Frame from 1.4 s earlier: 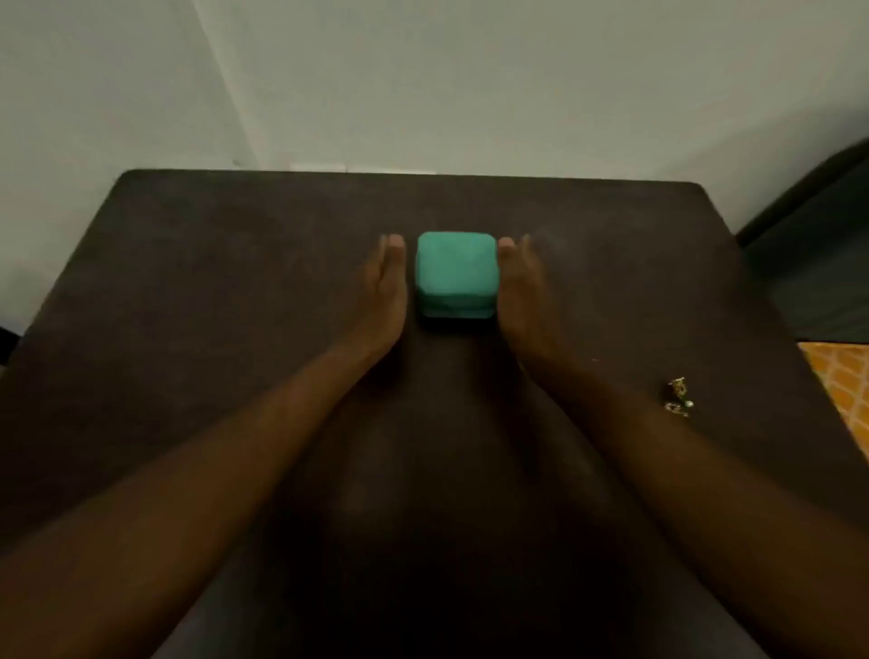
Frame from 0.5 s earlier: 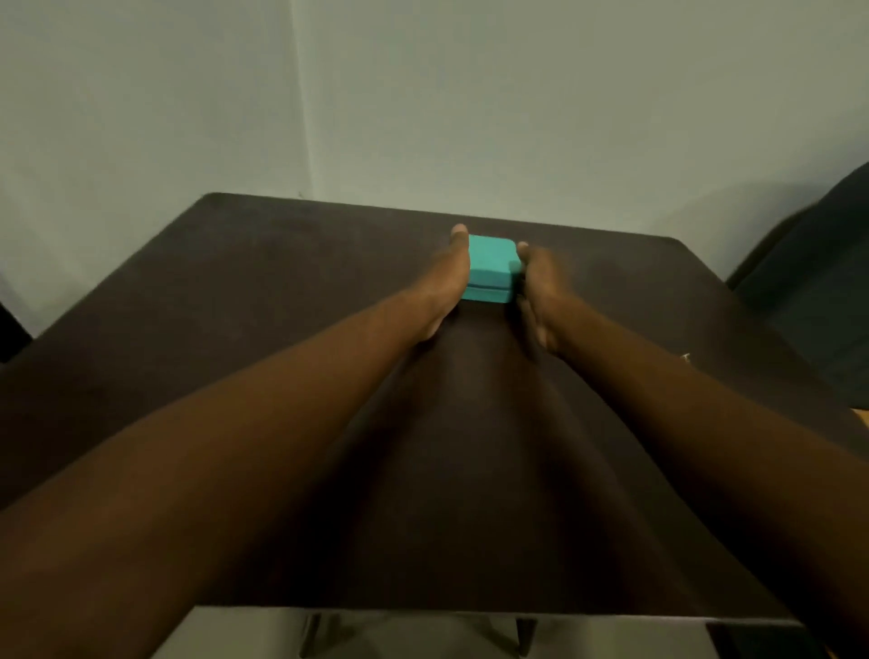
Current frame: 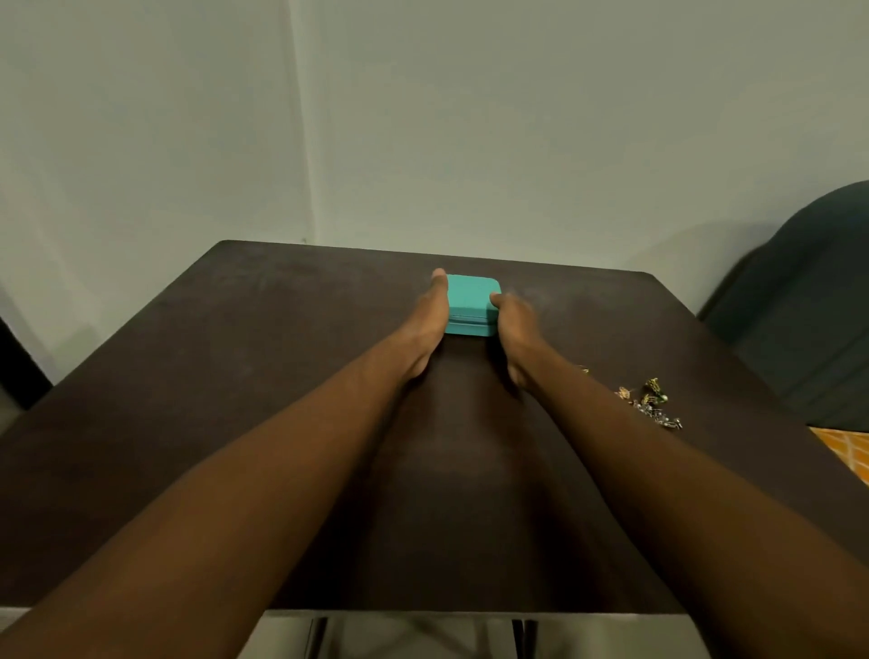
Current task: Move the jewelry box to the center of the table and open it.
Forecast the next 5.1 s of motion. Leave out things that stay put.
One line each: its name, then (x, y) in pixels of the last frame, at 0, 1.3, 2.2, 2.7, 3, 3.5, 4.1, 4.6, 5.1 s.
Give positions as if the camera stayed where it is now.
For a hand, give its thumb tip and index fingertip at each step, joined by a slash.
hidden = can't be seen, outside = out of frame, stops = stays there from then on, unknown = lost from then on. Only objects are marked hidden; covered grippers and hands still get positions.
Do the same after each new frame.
turquoise jewelry box: (470, 304) (483, 438) (476, 426) (477, 429) (477, 432) (475, 426) stops
left hand: (441, 268)/(470, 297) (446, 412)/(463, 408) (460, 406)/(434, 370) (487, 442)/(433, 361) stops
right hand: (493, 299)/(484, 302) (521, 450)/(518, 410) (455, 460)/(495, 371) (522, 375)/(483, 385) (523, 392)/(497, 384) (508, 392)/(482, 389) (516, 394)/(481, 389) (511, 386)/(495, 393) (513, 389)/(484, 391)

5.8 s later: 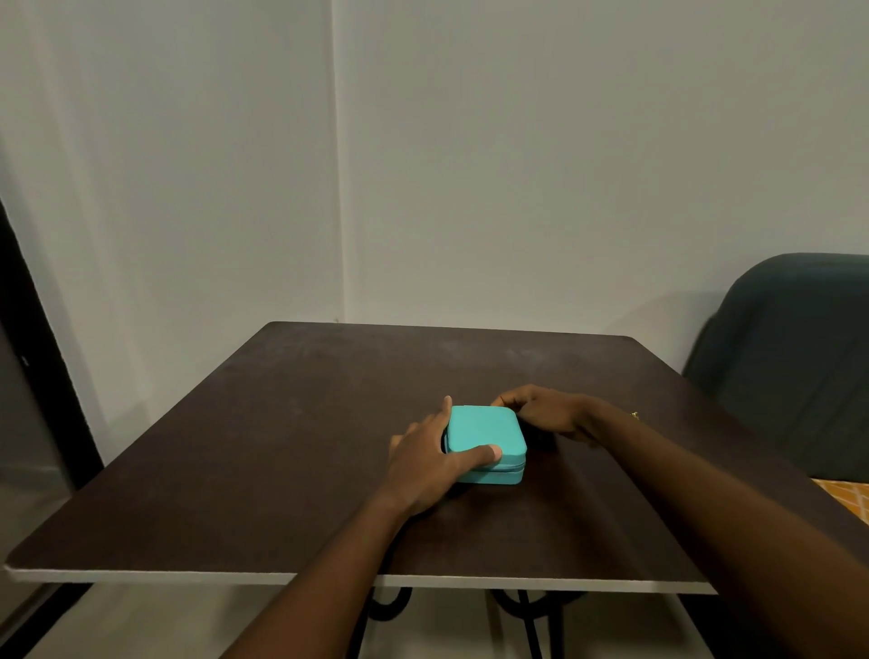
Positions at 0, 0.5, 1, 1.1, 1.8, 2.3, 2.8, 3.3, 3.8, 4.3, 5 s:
right hand: (514, 420)/(489, 424) (508, 419)/(489, 422) (517, 420)/(489, 418) (514, 421)/(487, 420) (510, 421)/(481, 419) (501, 420)/(480, 422) (478, 395)/(488, 426) (489, 402)/(491, 421) (496, 402)/(489, 411) (504, 410)/(494, 423) (511, 408)/(503, 416)

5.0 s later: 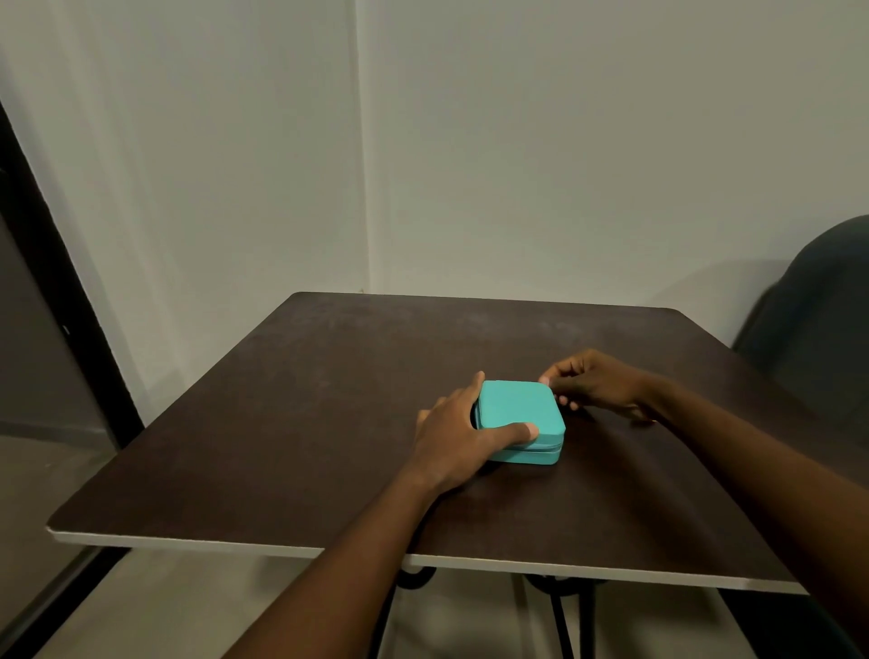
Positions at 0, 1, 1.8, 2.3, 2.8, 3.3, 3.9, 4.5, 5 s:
left hand: (532, 425)/(481, 370) (532, 424)/(481, 373) (494, 385)/(479, 370) (460, 404)/(469, 385) (503, 458)/(483, 433) (480, 448)/(480, 431) (457, 431)/(460, 426) (459, 393)/(464, 393) (471, 387)/(475, 386)
right hand: (547, 384)/(537, 393) (582, 457)/(578, 461) (487, 455)/(484, 470) (548, 423)/(544, 407) (536, 449)/(536, 407) (536, 451)/(536, 407) (538, 448)/(537, 408) stops

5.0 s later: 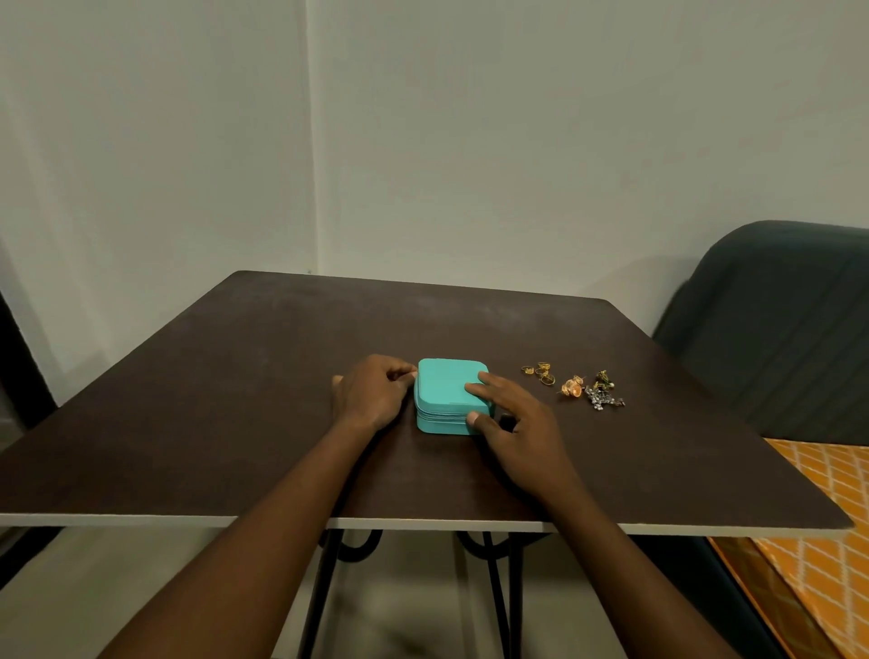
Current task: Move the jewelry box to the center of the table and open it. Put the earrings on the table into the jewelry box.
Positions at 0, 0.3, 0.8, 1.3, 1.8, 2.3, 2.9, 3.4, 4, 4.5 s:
turquoise jewelry box: (452, 395) (453, 397) (457, 398) (456, 394) (455, 386) (455, 384) (463, 367) stops
left hand: (413, 364)/(418, 365) (413, 369)/(418, 365) (415, 377)/(424, 364) (417, 365)/(423, 362) (420, 370)/(418, 340) (416, 373)/(423, 357) (411, 378)/(417, 368) (515, 381)/(522, 371) (536, 363)/(530, 362) (536, 352)/(525, 333)
right hand: (473, 416)/(471, 381) (474, 416)/(471, 382) (481, 395)/(495, 367) (478, 402)/(493, 356) (479, 387)/(494, 344) (479, 386)/(485, 353) (506, 390)/(513, 368) (540, 386)/(534, 376) (537, 370)/(530, 362) (540, 354)/(540, 357)

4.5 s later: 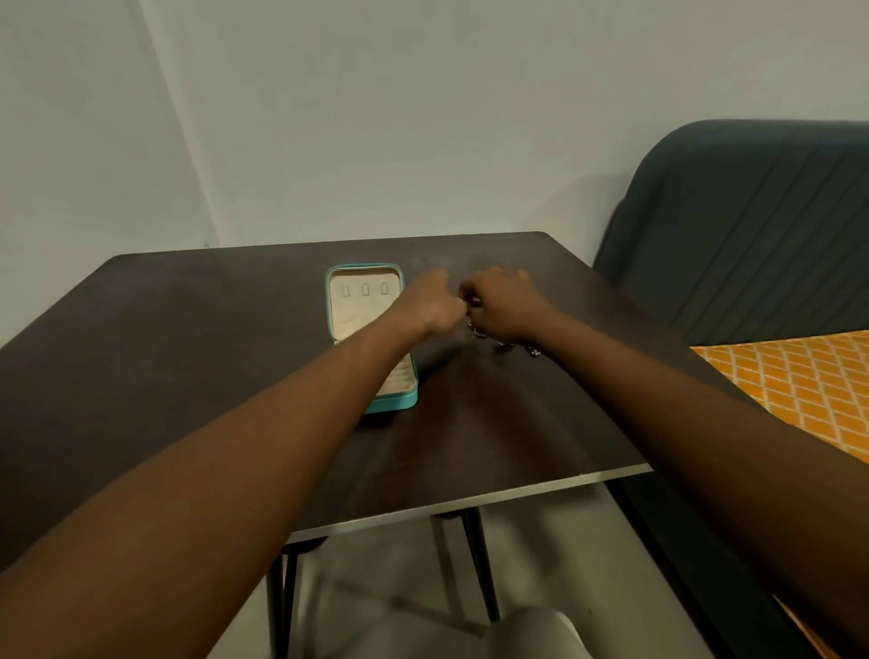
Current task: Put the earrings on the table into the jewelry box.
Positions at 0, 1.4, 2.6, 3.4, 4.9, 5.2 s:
small gold earring: (476, 317) (476, 317) (476, 317) (476, 297) (396, 354) (395, 360)
left hand: (459, 304)/(448, 283) (371, 348)/(373, 319) (468, 315)/(464, 271) (469, 299)/(464, 258) (376, 355)/(385, 317) (371, 337)/(384, 306)
right hand: (466, 305)/(468, 307) (390, 342)/(383, 337) (507, 303)/(483, 300) (485, 296)/(488, 307) (408, 348)/(409, 356) (422, 328)/(422, 332)

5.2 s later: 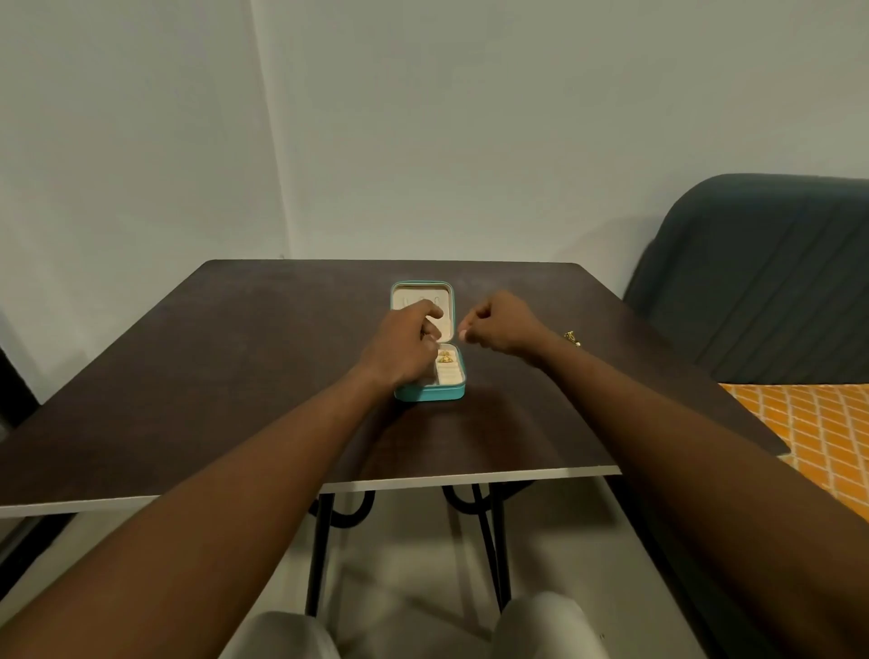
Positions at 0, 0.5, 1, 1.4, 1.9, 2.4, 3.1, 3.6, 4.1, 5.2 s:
small gold earring: (516, 339) (516, 339) (516, 339) (518, 325) (491, 323) (449, 355) stops
left hand: (428, 338)/(439, 314) (507, 341)/(512, 317) (513, 341)/(503, 297) (512, 327)/(504, 285) (477, 322)/(473, 289) (443, 349)/(432, 314) (436, 354)/(430, 319) (436, 350)/(431, 316) (433, 346)/(440, 313) (518, 354)/(515, 298)
right hand: (469, 335)/(468, 338) (533, 327)/(519, 327) (530, 336)/(513, 333) (517, 325)/(510, 324) (494, 324)/(493, 328) (458, 348)/(452, 355) (461, 358)/(452, 369) (460, 359)/(455, 363) (476, 338)/(475, 338) (526, 339)/(521, 333)

